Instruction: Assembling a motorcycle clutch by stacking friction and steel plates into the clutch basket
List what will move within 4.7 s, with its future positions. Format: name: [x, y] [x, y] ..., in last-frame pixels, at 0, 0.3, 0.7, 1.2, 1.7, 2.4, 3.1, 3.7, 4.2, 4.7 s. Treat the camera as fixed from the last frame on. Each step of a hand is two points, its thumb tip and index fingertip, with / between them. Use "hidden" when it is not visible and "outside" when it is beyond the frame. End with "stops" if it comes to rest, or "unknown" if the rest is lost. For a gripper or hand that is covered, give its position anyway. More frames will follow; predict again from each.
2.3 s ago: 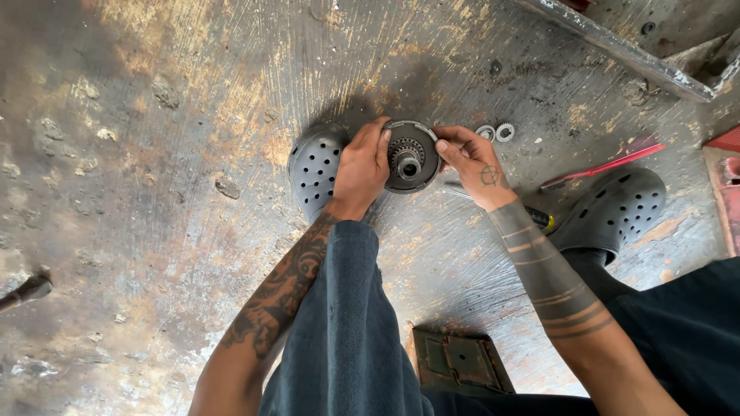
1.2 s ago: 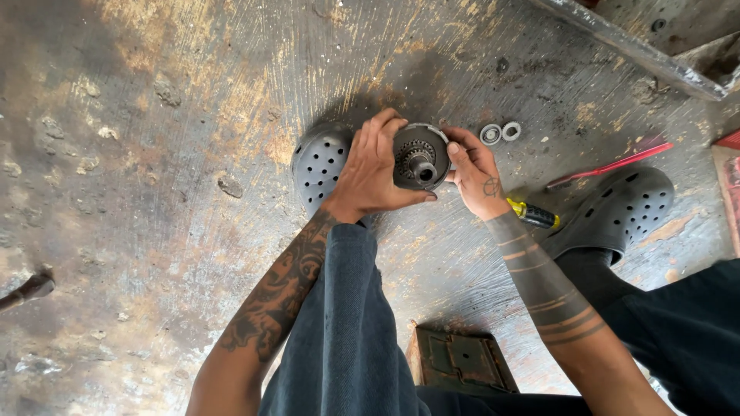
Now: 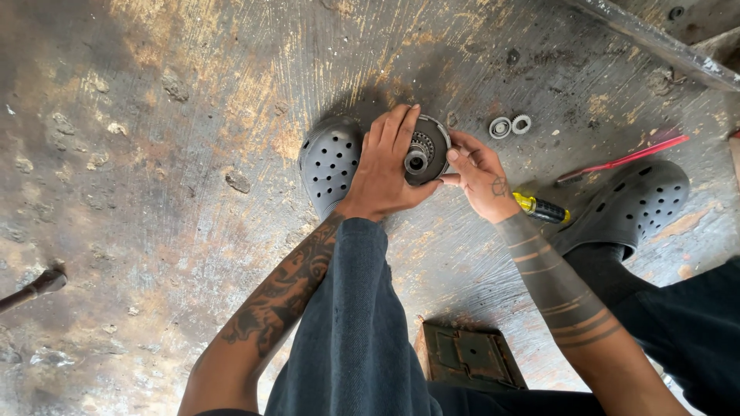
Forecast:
right hand: [452, 151]/[445, 132] [450, 150]/[444, 132] [445, 152]/[439, 135] [447, 165]/[435, 135] [449, 162]/[441, 136] [449, 162]/[445, 139] [451, 148]/[449, 127] [451, 153]/[455, 125] [451, 145]/[455, 115] [446, 167]/[457, 120]

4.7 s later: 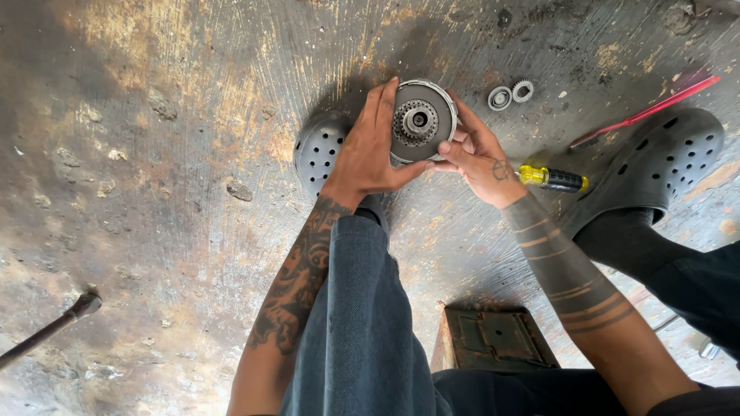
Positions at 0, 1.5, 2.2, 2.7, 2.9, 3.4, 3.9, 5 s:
round metal clutch assembly with center gear and shaft: [419, 120] [416, 123] [417, 115] [420, 122] [420, 127] [423, 165] hidden hidden
left hand: [429, 164]/[398, 80] [428, 164]/[388, 83] [432, 155]/[384, 87] [389, 133]/[388, 90] [392, 130]/[391, 90] [400, 179]/[391, 131] unknown
right hand: [440, 146]/[447, 94] [444, 130]/[438, 79] [441, 130]/[446, 82] [451, 128]/[449, 82] [447, 129]/[445, 94] [455, 150]/[446, 130] unknown

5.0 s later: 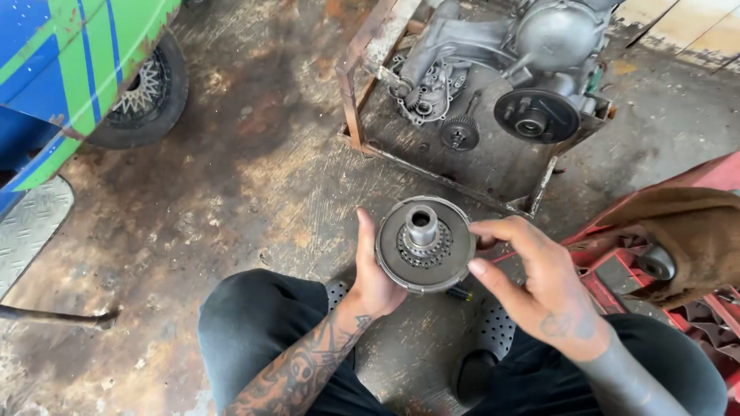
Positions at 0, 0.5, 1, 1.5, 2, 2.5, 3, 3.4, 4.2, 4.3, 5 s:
round metal clutch assembly with center gear and shaft: [424, 244] [445, 266] [450, 265] [450, 265] [462, 301] [463, 287] [461, 285] [496, 301] [469, 311] [470, 304] [472, 299]
left hand: [358, 213]/[430, 209] [385, 233]/[449, 235] [410, 238]/[453, 234] [465, 302]/[464, 223] [470, 332]/[486, 262] [472, 311]/[473, 250] [488, 284]/[450, 241] [480, 288]/[493, 241] [483, 279]/[497, 272] [478, 272]/[492, 265] [480, 276]/[497, 261]
right hand: [477, 265]/[476, 227] [483, 287]/[483, 251] [492, 286]/[497, 242] [483, 286]/[480, 317] [445, 336]/[471, 337] [462, 298]/[467, 289] [481, 306]/[488, 308] [471, 349]/[493, 356] [491, 341]/[492, 335] [498, 331]/[499, 327] [466, 327]/[484, 330]

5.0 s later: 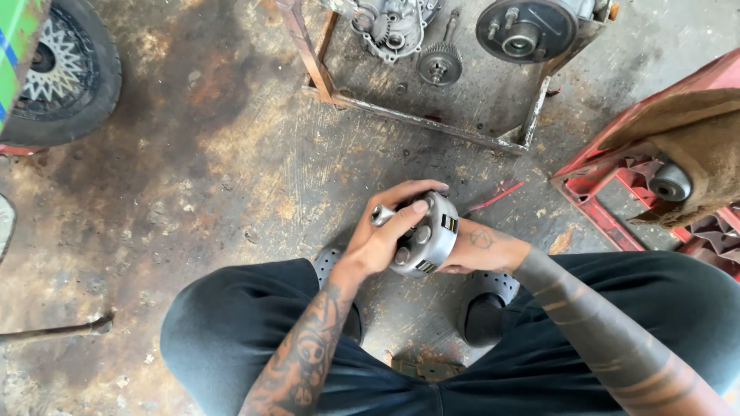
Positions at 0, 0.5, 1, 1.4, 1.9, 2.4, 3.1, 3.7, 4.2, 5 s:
round metal clutch assembly with center gear and shaft: [424, 235] [425, 214] [419, 210] [423, 212] [398, 214] [408, 225] [406, 223] [416, 220] [386, 211] [396, 213]
left hand: [426, 210]/[445, 189] [417, 193]/[427, 176] [413, 187]/[422, 168] [416, 187]/[424, 173] [388, 176]/[401, 177] [407, 193]/[423, 187] [397, 199]/[409, 186] [403, 192]/[416, 180] [362, 193]/[381, 194] [379, 190]/[399, 171]
right hand: [425, 264]/[443, 263] [431, 231]/[433, 222] [423, 220]/[429, 216] [422, 216]/[426, 210] [402, 238]/[421, 231] [398, 258]/[414, 227] [415, 248]/[432, 246] [429, 232]/[432, 218] [430, 221]/[416, 197] [428, 208]/[438, 216]

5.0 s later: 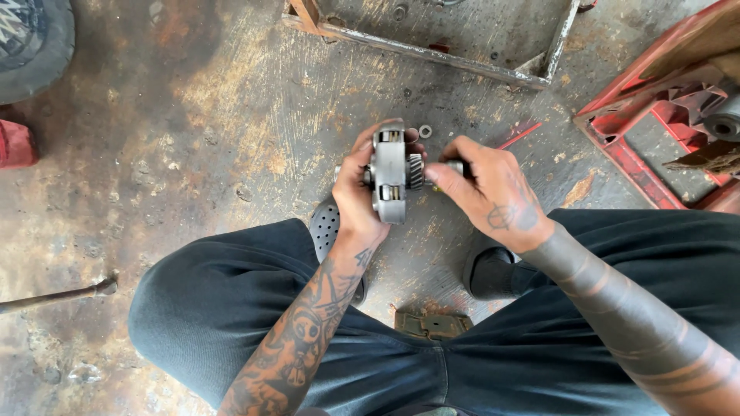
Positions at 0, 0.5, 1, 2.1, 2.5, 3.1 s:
round metal clutch assembly with center gear and shaft: [391, 173] [386, 178] [378, 174] [382, 180] stops
left hand: [370, 146]/[395, 121] [361, 150]/[391, 122] [355, 149]/[387, 129] [359, 152]/[392, 132] stops
right hand: [430, 168]/[442, 176] [433, 179]/[444, 151] [427, 199]/[433, 160] [436, 173]/[442, 200] [444, 151]/[444, 211] [432, 164]/[440, 206]

